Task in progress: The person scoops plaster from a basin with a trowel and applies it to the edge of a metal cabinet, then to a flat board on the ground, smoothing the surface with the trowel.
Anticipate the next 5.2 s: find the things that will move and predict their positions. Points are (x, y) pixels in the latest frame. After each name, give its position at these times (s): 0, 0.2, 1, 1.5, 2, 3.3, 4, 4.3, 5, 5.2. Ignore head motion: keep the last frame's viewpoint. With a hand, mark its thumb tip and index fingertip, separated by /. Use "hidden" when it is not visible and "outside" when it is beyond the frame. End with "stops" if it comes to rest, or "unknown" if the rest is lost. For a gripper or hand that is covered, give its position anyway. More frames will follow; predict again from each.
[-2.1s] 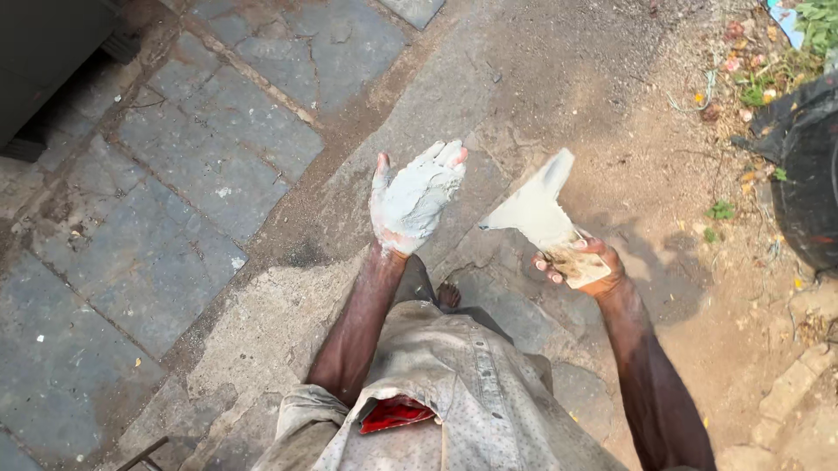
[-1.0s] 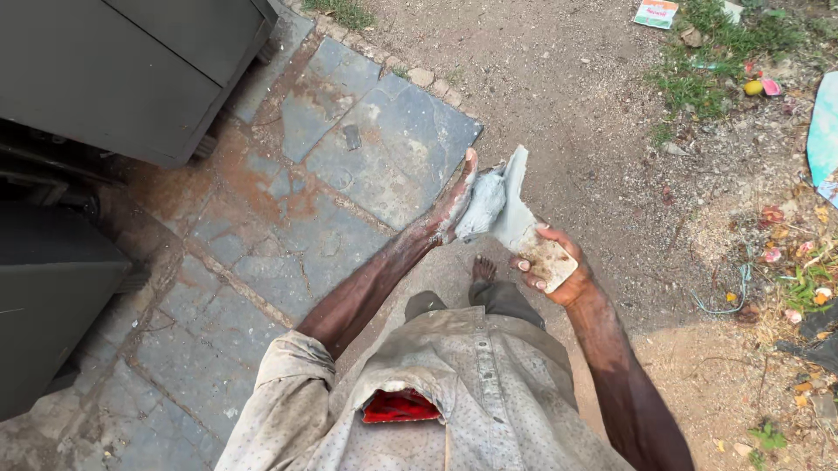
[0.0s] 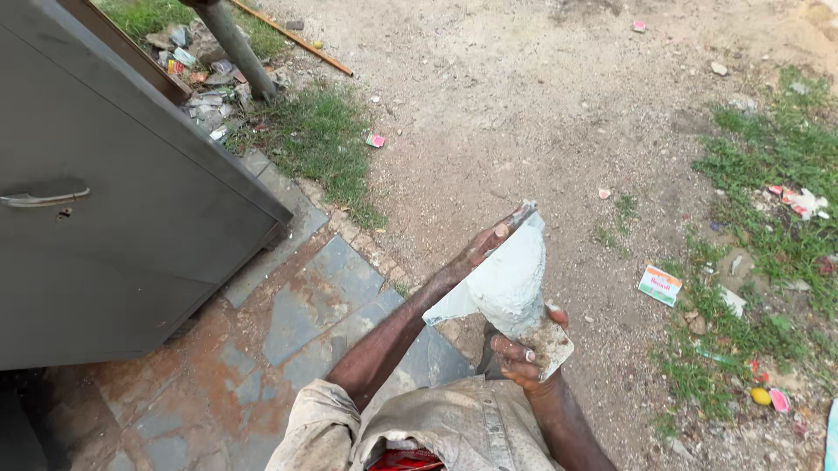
T-shaped metal trowel: (508, 296) (513, 214) outside outside outside outside outside outside outside outside
lump of pale grey plaster: (508, 279) (509, 197) outside outside outside outside outside outside outside outside
left hand: (502, 228)/(524, 213) (479, 106)/(482, 88) outside outside outside outside outside outside outside outside
right hand: (560, 312)/(510, 304) (558, 218)/(511, 219) outside outside outside outside outside outside outside outside

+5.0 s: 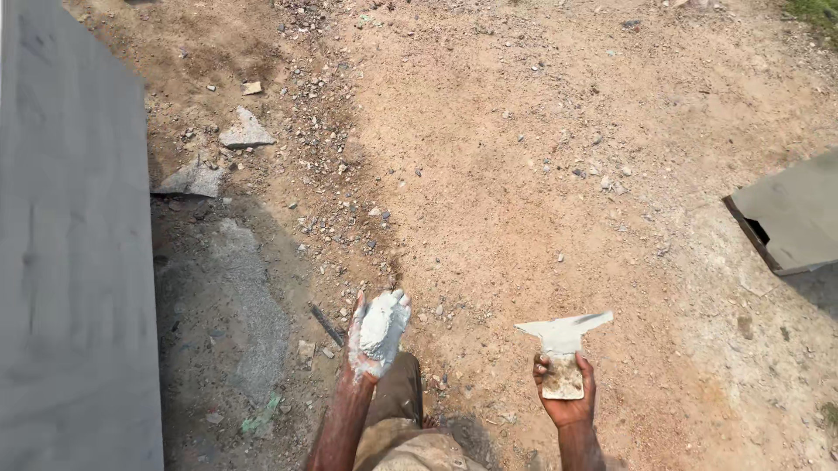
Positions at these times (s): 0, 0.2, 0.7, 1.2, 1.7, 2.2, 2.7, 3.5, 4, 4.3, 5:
T-shaped metal trowel: (562, 345) (557, 218) (605, 105) outside outside outside outside outside outside outside hidden
lump of pale grey plaster: (380, 326) (426, 221) (504, 34) outside outside outside outside outside outside outside outside
left hand: (359, 296)/(387, 295) (408, 197)/(434, 197) (492, 14)/(512, 19) outside outside outside outside outside outside outside outside
right hand: (582, 354)/(559, 346) (573, 223)/(554, 224) (616, 98)/(596, 105) outside outside outside outside outside outside outside outside

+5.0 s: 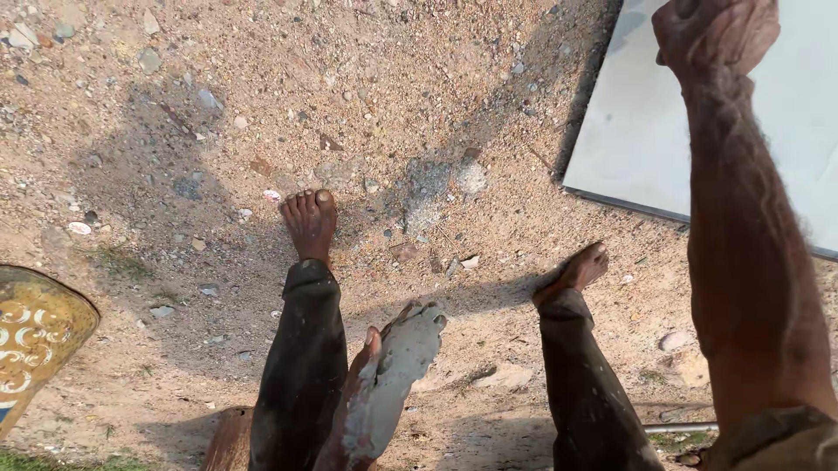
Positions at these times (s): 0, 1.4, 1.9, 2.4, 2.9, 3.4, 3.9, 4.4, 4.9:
T-shaped metal trowel: hidden (633, 139) (602, 194) (608, 219) (453, 415) (803, 71) (798, 52) (793, 35) (713, 167)
lump of pale grey plaster: (403, 366) (407, 365) (393, 364) (412, 350) (435, 317) (412, 324) (398, 314) (413, 314) (404, 326)
left hand: (321, 194)/(315, 197) (370, 369)/(390, 332) (352, 343)/(380, 352) (380, 331)/(425, 313) (409, 316)/(433, 298) (389, 301)/(417, 287) (368, 324)/(372, 292) (380, 309)/(397, 271) (378, 329)/(388, 293)
right hand: (704, 1)/(681, 29) (588, 183)/(631, 149) (566, 224)/(601, 201) (578, 248)/(610, 224) (489, 463)/(474, 398) (790, 88)/(825, 56) (807, 29)/(792, 52) (788, 40)/(802, 38) (671, 205)/(717, 175)

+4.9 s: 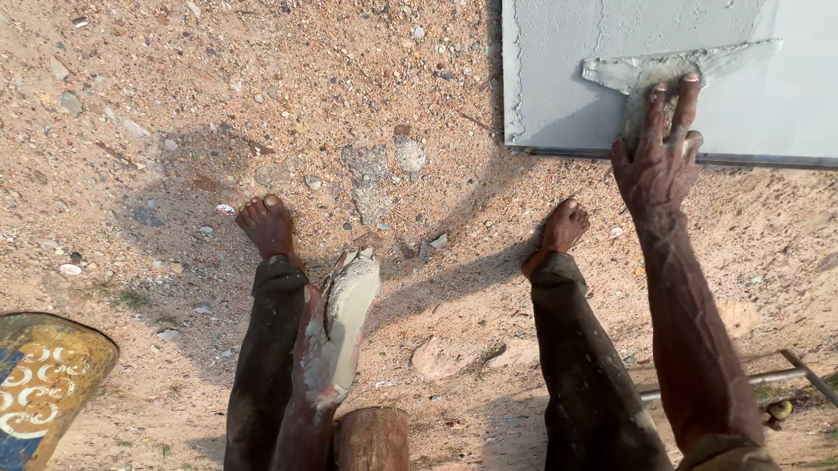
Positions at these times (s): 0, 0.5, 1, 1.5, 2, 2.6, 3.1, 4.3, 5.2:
T-shaped metal trowel: (661, 85) (583, 161) (483, 321) (503, 385) outside outside outside (702, 90) (534, 101)
lump of pale grey plaster: (350, 311) (342, 323) (411, 299) (477, 361) hidden hidden hidden hidden hidden
left hand: (317, 317)/(332, 281) (306, 336)/(326, 308) (403, 298)/(407, 277) (427, 340)/(445, 299) (371, 296)/(399, 253) (367, 292)/(391, 250) (379, 274)/(401, 251) (376, 288)/(402, 263) (341, 304)/(374, 267)
right hand: (628, 137)/(665, 93) (550, 188)/(588, 162) (504, 370)/(477, 307) (582, 381)/(526, 369) outside outside outside (640, 142)/(699, 97) (581, 135)/(540, 119)

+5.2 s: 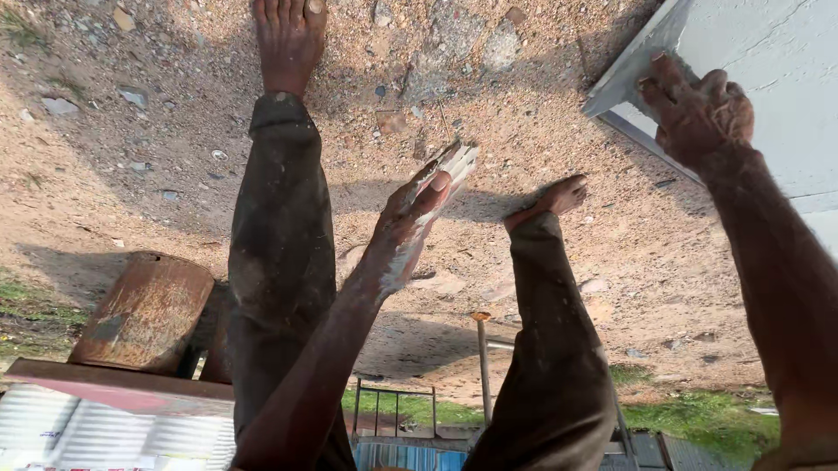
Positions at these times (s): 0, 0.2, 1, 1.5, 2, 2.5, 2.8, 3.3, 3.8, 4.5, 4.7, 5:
T-shaped metal trowel: (648, 72) (643, 71) (687, 81) (718, 3) outside outside outside outside outside (445, 252) (507, 237) (549, 222)
left hand: (435, 183)/(453, 159) (436, 185)/(456, 159) (457, 181)/(472, 158) (448, 181)/(473, 150) (451, 174)/(475, 145) (454, 178)/(479, 145) (451, 175)/(477, 144) (447, 165)/(475, 134) (458, 174)/(490, 151) (362, 143)/(443, 119) (312, 136)/(425, 95) (415, 111)/(510, 140)
right hand: (664, 129)/(641, 93) (664, 125)/(638, 92) (690, 149)/(665, 111) (733, 66)/(720, 16) (731, 53)/(712, 1) (800, 74)/(786, 27) outside outside outside (442, 315)/(449, 248) (503, 300)/(510, 238) (585, 277)/(571, 256)

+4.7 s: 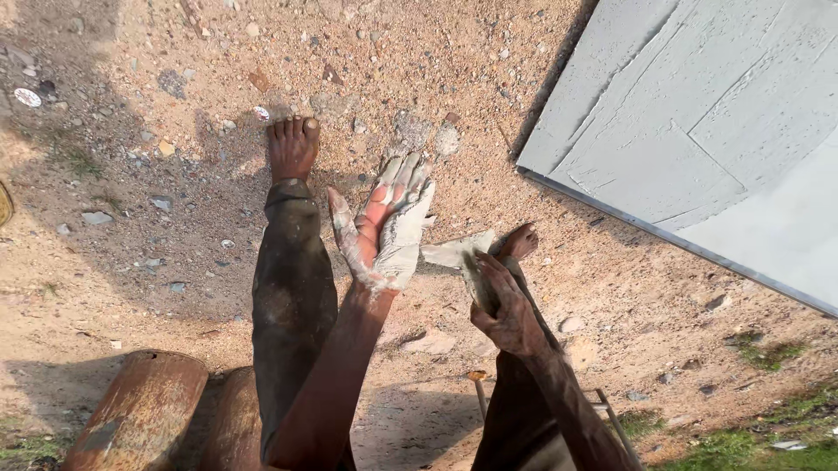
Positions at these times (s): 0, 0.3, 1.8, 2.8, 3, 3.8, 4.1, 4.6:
T-shaped metal trowel: (471, 262) (498, 245) (655, 18) (677, 25) (663, 17) (630, 34) (590, 91) (535, 177)
left hand: (329, 201)/(399, 169) (394, 179)/(455, 188) (376, 166)/(410, 162) (365, 177)/(404, 169) (360, 179)/(399, 168) (360, 183)/(399, 179) (362, 180)/(391, 172) (363, 178)/(407, 167)
right hand: (477, 310)/(474, 262) (532, 281)/(518, 267) (650, 52)/(638, 27) (688, 34)/outside outside (636, 58)/(632, 31) (593, 125)/(588, 96) (549, 196)/(538, 180)

